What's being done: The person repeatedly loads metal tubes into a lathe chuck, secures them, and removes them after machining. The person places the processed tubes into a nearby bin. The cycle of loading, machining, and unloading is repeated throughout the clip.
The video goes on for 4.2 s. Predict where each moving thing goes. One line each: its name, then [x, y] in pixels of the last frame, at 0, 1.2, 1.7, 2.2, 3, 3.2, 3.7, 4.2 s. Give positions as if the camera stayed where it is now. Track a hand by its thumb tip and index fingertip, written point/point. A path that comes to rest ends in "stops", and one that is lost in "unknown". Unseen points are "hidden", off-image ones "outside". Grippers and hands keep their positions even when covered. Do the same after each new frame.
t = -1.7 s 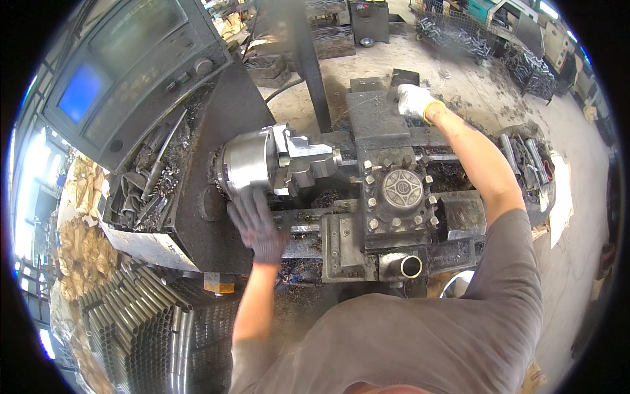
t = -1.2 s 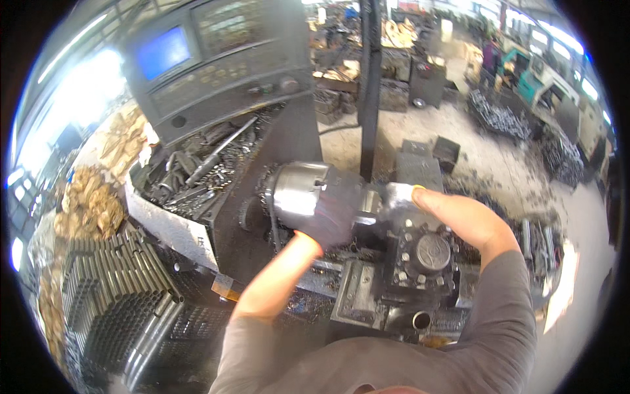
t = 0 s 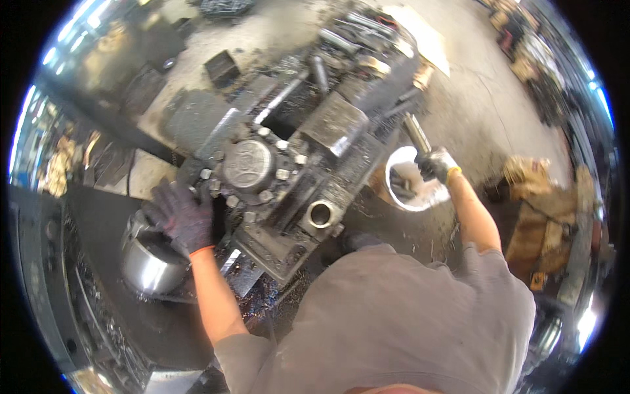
steel tube: [319, 215] [206, 168] [181, 189] [181, 189] [181, 189] [181, 189] hidden hidden
left hand: [201, 190]/[176, 180] [244, 374]/[241, 361] [245, 360]/[243, 359] [96, 282]/[71, 287] [260, 324]/[253, 321] [322, 326]/[320, 327] [447, 307]/[450, 301] [426, 302]/[426, 294]
right hand: [415, 155]/[416, 152] [236, 147]/[232, 145] [189, 158]/[170, 149] [338, 75]/[338, 64] [295, 41]/[283, 35] [256, 128]/[235, 131] [351, 393]/outside outside

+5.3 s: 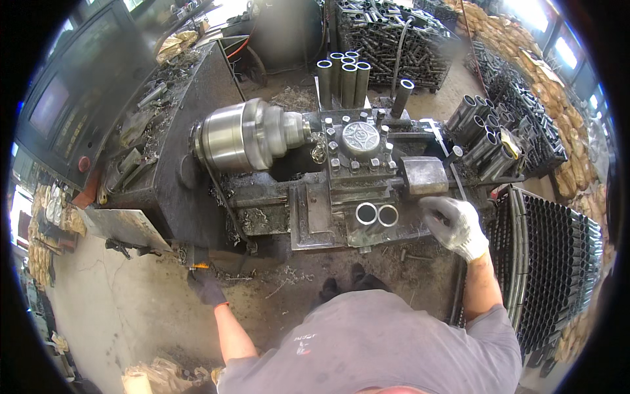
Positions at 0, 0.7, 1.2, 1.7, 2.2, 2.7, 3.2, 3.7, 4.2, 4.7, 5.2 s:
steel plug gauge: hidden hidden hidden hidden hidden [326, 132] [319, 135] [317, 136] [316, 136] [349, 122] [430, 121]
left hand: [194, 271]/[191, 270] [284, 282]/[287, 282] [271, 265]/[270, 263] [223, 184]/[199, 177] [214, 194]/[203, 178] [213, 196]/[198, 180] [292, 150]/[282, 114] [303, 148]/[295, 116] [304, 149]/[297, 115] [300, 142]/[301, 117] [300, 147]/[302, 117]
right hand: [429, 216]/[426, 203] [314, 163]/[312, 154] [318, 25]/[318, 15] [435, 150]/[435, 143] [433, 140]/[431, 137] [335, 139]/[334, 132] [327, 143]/[327, 137] [324, 144]/[324, 137] [325, 144]/[321, 139] [360, 131]/[358, 126] [431, 133]/[430, 125]

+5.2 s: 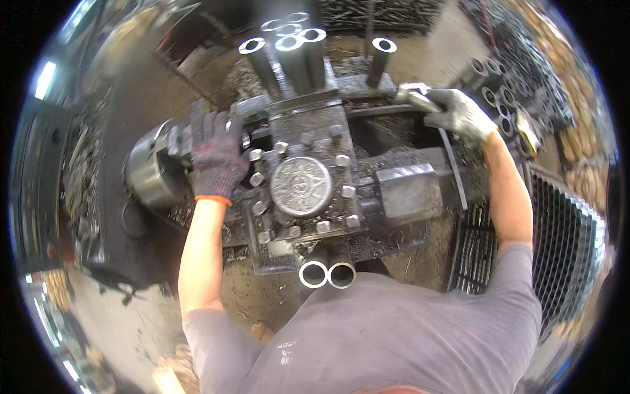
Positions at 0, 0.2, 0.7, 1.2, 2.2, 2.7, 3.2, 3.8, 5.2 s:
steel tube: [240, 140] [240, 140] [240, 140] [240, 140] [258, 134] [264, 132] [264, 132] [273, 126] hidden
steel tube: [314, 270] [314, 270] [314, 270] [314, 270] [314, 270] [314, 270] [314, 270] [314, 270] [276, 121]
steel plug gauge: [418, 98] [369, 86] [268, 134] [267, 133] [296, 126] [379, 103] [454, 144] hidden hidden
left hand: [245, 152]/[240, 115] [246, 152]/[232, 117] [252, 154]/[232, 120] [252, 151]/[234, 122] [242, 145]/[238, 121] [244, 145]/[243, 126] [241, 153]/[239, 119] [250, 145]/[238, 122] [181, 288]/[193, 280]
right hand: [419, 118]/[419, 103] [358, 77]/[363, 60] [279, 143]/[280, 131] [278, 142]/[274, 133] [304, 137]/[303, 129] [389, 120]/[390, 113] [442, 144]/[446, 137] [303, 133]/[294, 118] [302, 127]/[308, 112]

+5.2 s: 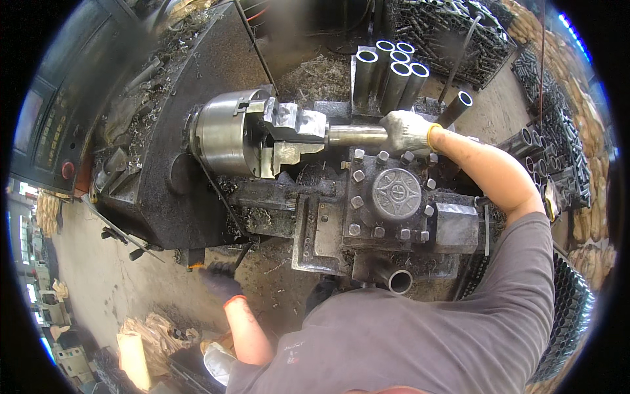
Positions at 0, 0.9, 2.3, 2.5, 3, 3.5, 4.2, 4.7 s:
steel tube: hidden [426, 110] [264, 375] outside outside outside stops
steel tube: [357, 135] [333, 122] [333, 122] hidden hidden hidden hidden hidden
left hand: [197, 264]/[213, 259] [145, 243]/[128, 242] [275, 362]/[267, 361] [272, 392]/[267, 392] outside outside outside outside
right hand: [383, 149]/[389, 137] [432, 131]/[438, 114] [523, 167]/[516, 154] [402, 258]/[398, 221] outside outside outside outside

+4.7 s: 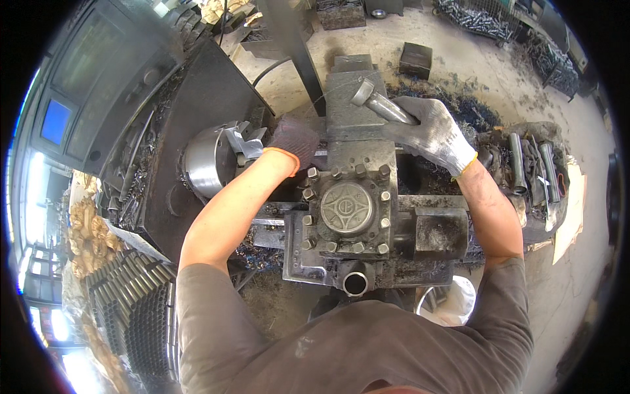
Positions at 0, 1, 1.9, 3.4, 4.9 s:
steel plug gauge: [383, 105] [329, 143] [316, 156] [319, 157] hidden
left hand: [300, 149]/[297, 146] [267, 118]/[258, 115] [258, 114]/[250, 122] [259, 117]/[253, 120] [279, 243]/[265, 228]
right hand: [383, 130]/[391, 120] [347, 151]/[343, 144] [324, 168]/[326, 159] [331, 167]/[327, 160] [344, 149]/[336, 122]

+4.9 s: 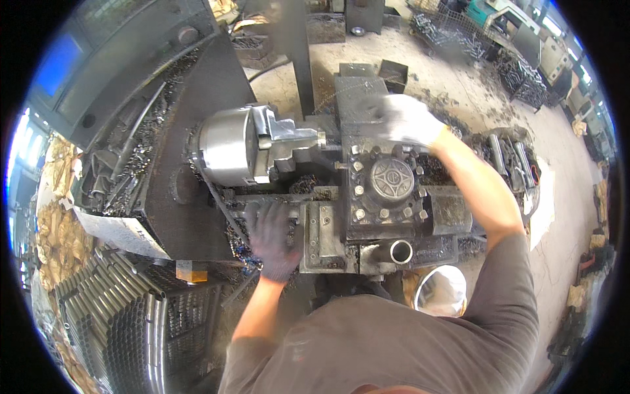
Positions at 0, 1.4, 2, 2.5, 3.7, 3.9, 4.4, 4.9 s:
steel tube: [321, 139] [476, 162] hidden hidden hidden hidden hidden hidden
steel tube: [392, 253] [392, 253] [376, 240] [347, 141] [321, 138] [321, 138] hidden hidden
left hand: [293, 228]/[281, 211] [326, 149]/[320, 122] [277, 237]/[271, 224] [185, 288]/[190, 279] [176, 75]/[150, 55] [181, 74]/[156, 57] outside outside
right hand: [370, 130]/[363, 108] [467, 196]/[472, 188] [398, 244]/[394, 209] [375, 153]/[376, 143] [456, 226]/[448, 205] [448, 237]/[441, 219] [271, 359]/[261, 358] outside

